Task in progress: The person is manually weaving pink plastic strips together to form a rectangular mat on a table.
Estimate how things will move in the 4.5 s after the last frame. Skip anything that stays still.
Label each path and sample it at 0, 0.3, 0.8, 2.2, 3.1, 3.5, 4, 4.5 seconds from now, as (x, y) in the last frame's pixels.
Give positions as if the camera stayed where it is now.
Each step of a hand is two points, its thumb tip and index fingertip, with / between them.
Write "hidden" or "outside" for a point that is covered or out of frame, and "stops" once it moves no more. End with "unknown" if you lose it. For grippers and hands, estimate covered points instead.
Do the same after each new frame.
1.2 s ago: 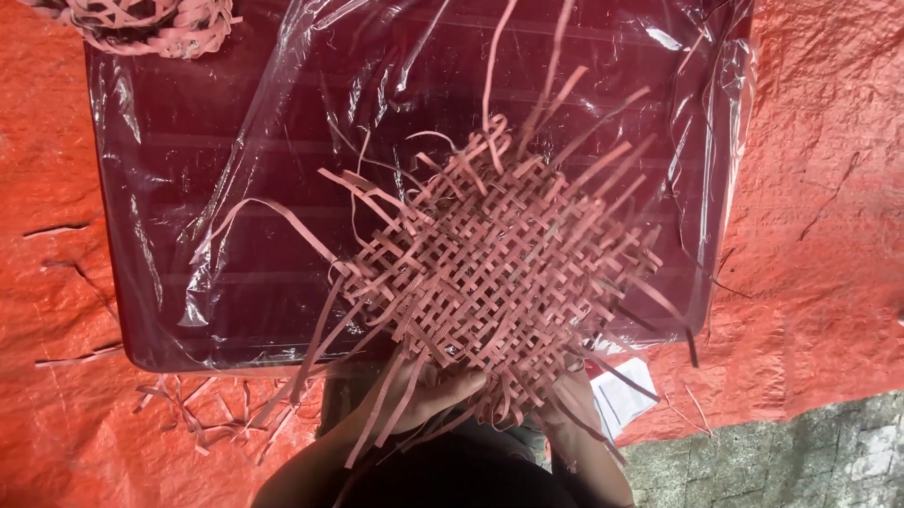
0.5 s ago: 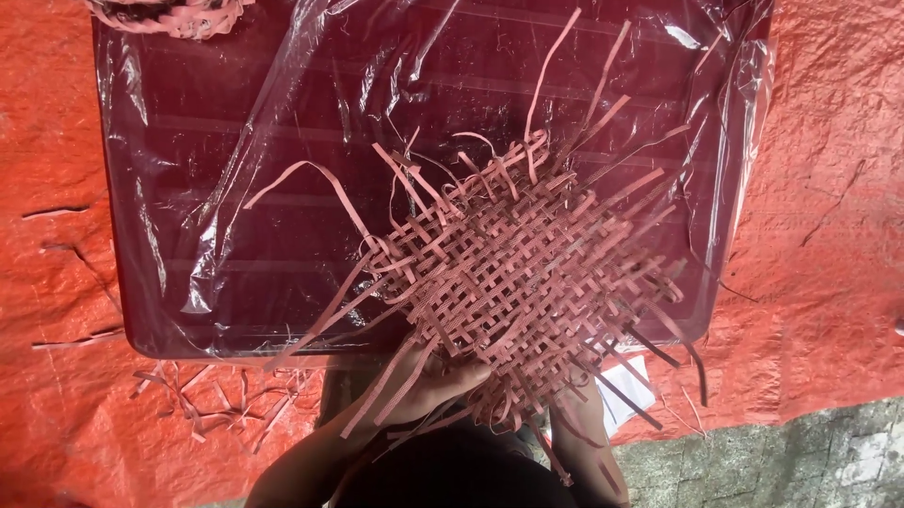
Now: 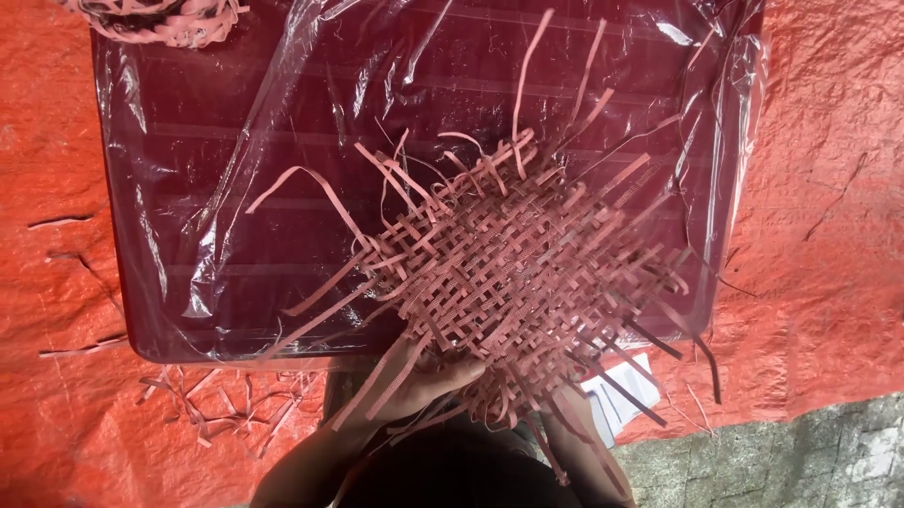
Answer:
pink woven mat: (520, 279) (458, 241) (484, 225) (443, 191) (686, 169) (514, 202) (421, 210) (413, 209)
left hand: (478, 372)/(481, 346) (432, 364)/(418, 378) (367, 329)/(396, 350) (453, 353)/(475, 352) (563, 465)/(558, 343) (537, 447)/(506, 290) (462, 306)/(454, 279) (420, 333)/(470, 296)
right hand: (531, 360)/(523, 342) (565, 346)/(553, 325) (530, 324)/(524, 355) (498, 406)/(529, 386) (753, 366)/(767, 276) (610, 309)/(587, 266) (551, 370)/(547, 314) (539, 375)/(538, 367)

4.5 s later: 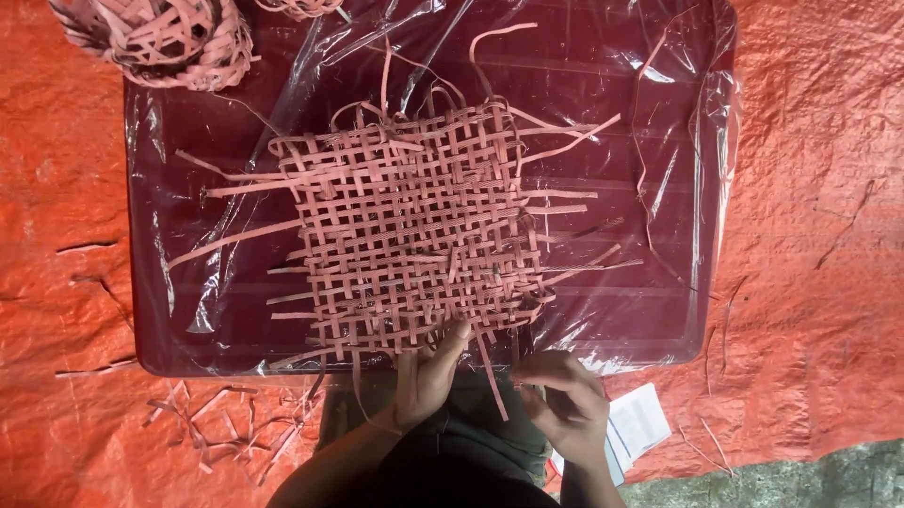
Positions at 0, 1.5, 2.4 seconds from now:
pink woven mat: (410, 233) (425, 253) (445, 241)
left hand: (415, 351)/(462, 315) (474, 358)/(474, 342) (476, 371)/(483, 349)
right hand: (522, 389)/(519, 380) (514, 343)/(513, 319) (515, 334)/(531, 313)

